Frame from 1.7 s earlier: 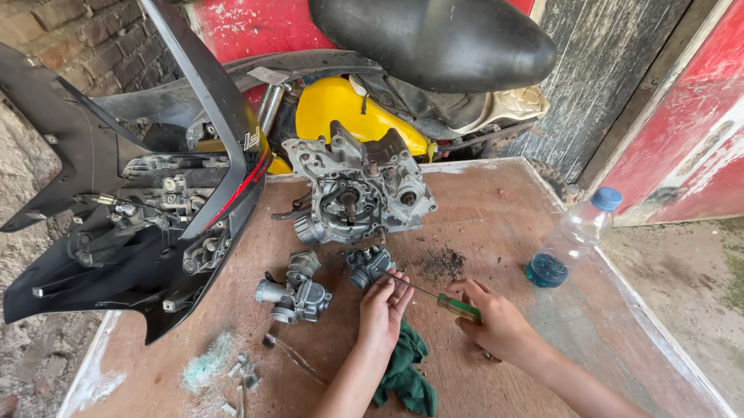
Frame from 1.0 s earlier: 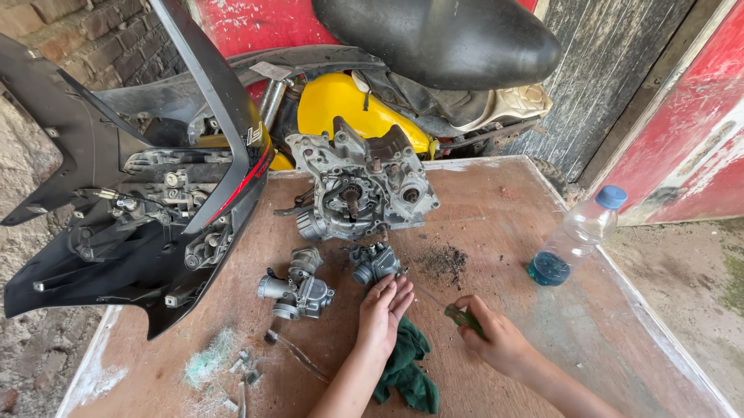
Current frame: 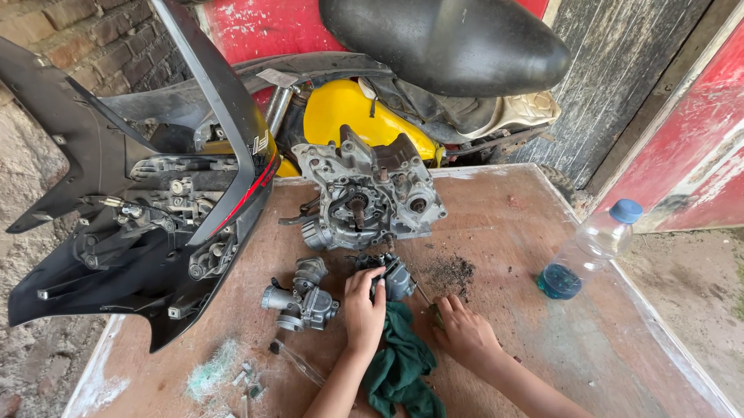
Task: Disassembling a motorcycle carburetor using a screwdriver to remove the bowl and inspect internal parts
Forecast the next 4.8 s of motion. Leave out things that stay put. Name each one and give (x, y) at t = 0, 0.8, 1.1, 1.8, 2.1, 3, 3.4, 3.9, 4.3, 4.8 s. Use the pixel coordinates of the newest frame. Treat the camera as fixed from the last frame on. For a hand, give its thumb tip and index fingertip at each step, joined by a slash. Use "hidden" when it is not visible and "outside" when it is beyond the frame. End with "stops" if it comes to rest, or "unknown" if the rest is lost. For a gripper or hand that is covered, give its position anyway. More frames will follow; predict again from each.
dark gray carburetor with float bowl: (388, 278) (382, 271) (381, 272) stops
right hand: (438, 327)/(440, 298) (398, 288)/(406, 264) (393, 287)/(405, 263) (382, 281)/(388, 277) (383, 281)/(386, 281) (382, 282)/(386, 281) (382, 282)/(384, 280) (386, 284)/(386, 279) stops

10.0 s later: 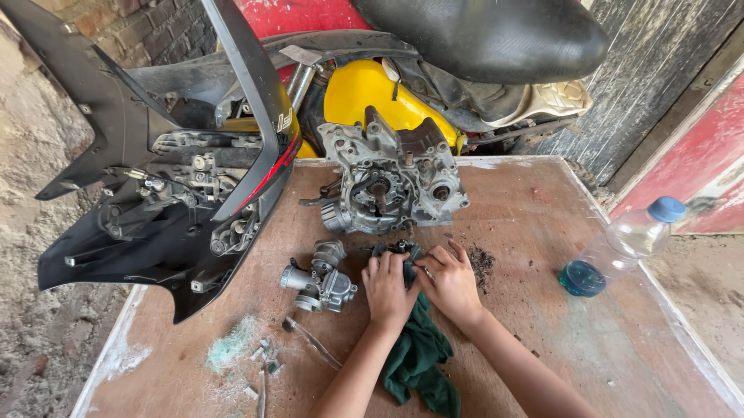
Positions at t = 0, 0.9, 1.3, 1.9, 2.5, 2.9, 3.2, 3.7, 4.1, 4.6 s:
left hand: (418, 275)/(407, 261) (424, 273)/(404, 257) (422, 272)/(402, 256) (414, 261)/(394, 251) (413, 269)/(389, 251) (424, 276)/(391, 247) (427, 276)/(415, 237) (424, 269)/(399, 238) stops
right hand: (415, 269)/(420, 266) (463, 245)/(460, 242) (451, 243)/(450, 238) (419, 285)/(429, 250) (433, 273)/(425, 238) (441, 264)/(425, 237) (441, 257)/(423, 242) (437, 253)/(418, 227) (458, 309)/(459, 284) (474, 293)/(461, 280)

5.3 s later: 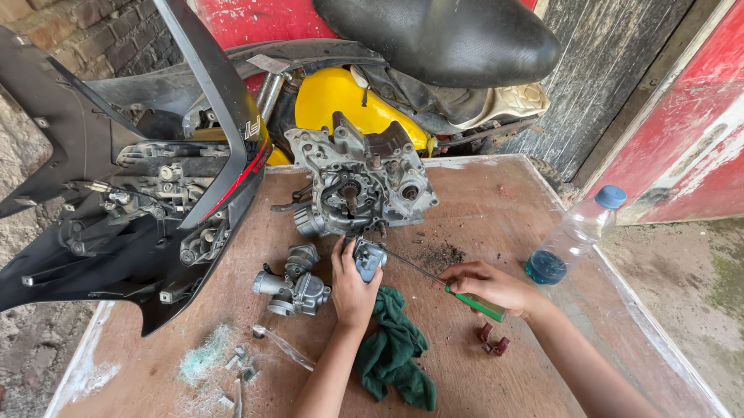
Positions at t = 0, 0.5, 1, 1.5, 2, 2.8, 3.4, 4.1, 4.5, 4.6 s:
green-handled screwdriver: (449, 288) (446, 287) (444, 268) (457, 278) (454, 291) (455, 291) (451, 287) (449, 304) (455, 294) (452, 298)
right hand: (453, 289)/(439, 287) (453, 286)/(442, 291) (455, 269)/(449, 267) (459, 290)/(456, 278) (456, 300)/(452, 294) (467, 295)/(450, 301) (471, 297)/(455, 271) (453, 301)/(430, 319) (458, 305)/(458, 287) (457, 300)/(447, 292)

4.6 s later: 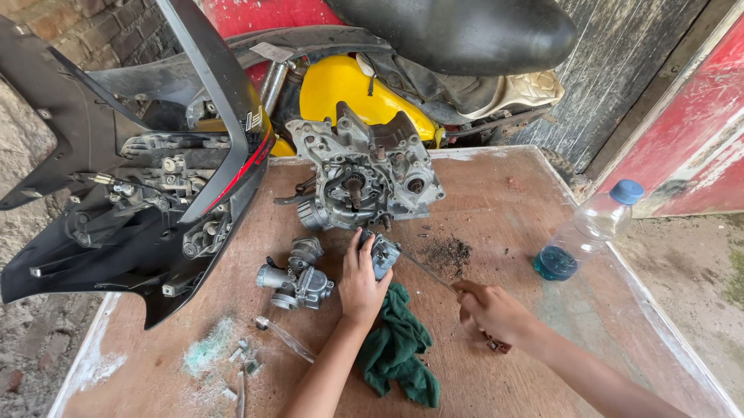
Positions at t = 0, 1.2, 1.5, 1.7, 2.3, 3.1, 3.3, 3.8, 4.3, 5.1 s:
green-handled screwdriver: (457, 293) (455, 298) (458, 293) (461, 293) (467, 285) (462, 281) (462, 277) (454, 292) stops
dark gray carburetor with float bowl: (381, 254) (382, 254) (380, 253) (379, 253) (382, 260) (386, 266) (377, 248) (371, 265) (375, 271) (374, 273)
left hand: (388, 270)/(371, 237) (388, 271)/(373, 238) (386, 267)/(373, 234) (385, 269)/(373, 234) (384, 280)/(381, 243) (393, 288)/(379, 251) (389, 263)/(367, 237) (385, 282)/(351, 260) (369, 271)/(373, 255) (372, 268)/(376, 261)
right hand: (462, 294)/(452, 286) (453, 301)/(448, 312) (465, 294)/(454, 293) (461, 301)/(458, 298) (475, 288)/(467, 293) (470, 288)/(463, 291) (475, 283)/(468, 285) (465, 297)/(453, 295) (461, 289)/(451, 288) (467, 291)/(456, 289)

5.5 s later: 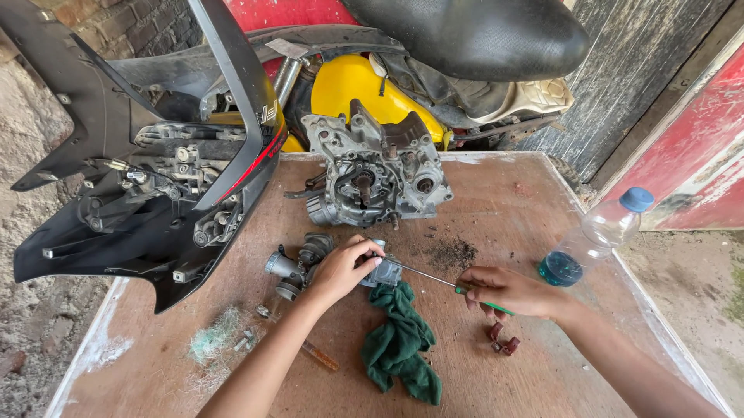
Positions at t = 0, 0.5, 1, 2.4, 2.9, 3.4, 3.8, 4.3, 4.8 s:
green-handled screwdriver: (459, 289) (451, 283) (445, 288) (447, 292) (443, 294) (437, 287) stops
dark gray carburetor with float bowl: (380, 269) (359, 269) stops
left hand: (377, 264)/(382, 258) (410, 289)/(410, 280) (399, 271)/(408, 274) (400, 270)/(411, 272) (398, 267)/(409, 265) (390, 264)/(402, 263) (394, 261)/(404, 262) (393, 261)/(404, 259) (393, 257)/(401, 253)
right hand: (472, 293)/(460, 290) (461, 285)/(453, 293) (454, 291)/(443, 285) (467, 304)/(451, 288) (458, 284)/(449, 286) (453, 288)/(448, 283) (453, 297)/(451, 282) (463, 299)/(444, 278) (451, 288)/(440, 285)

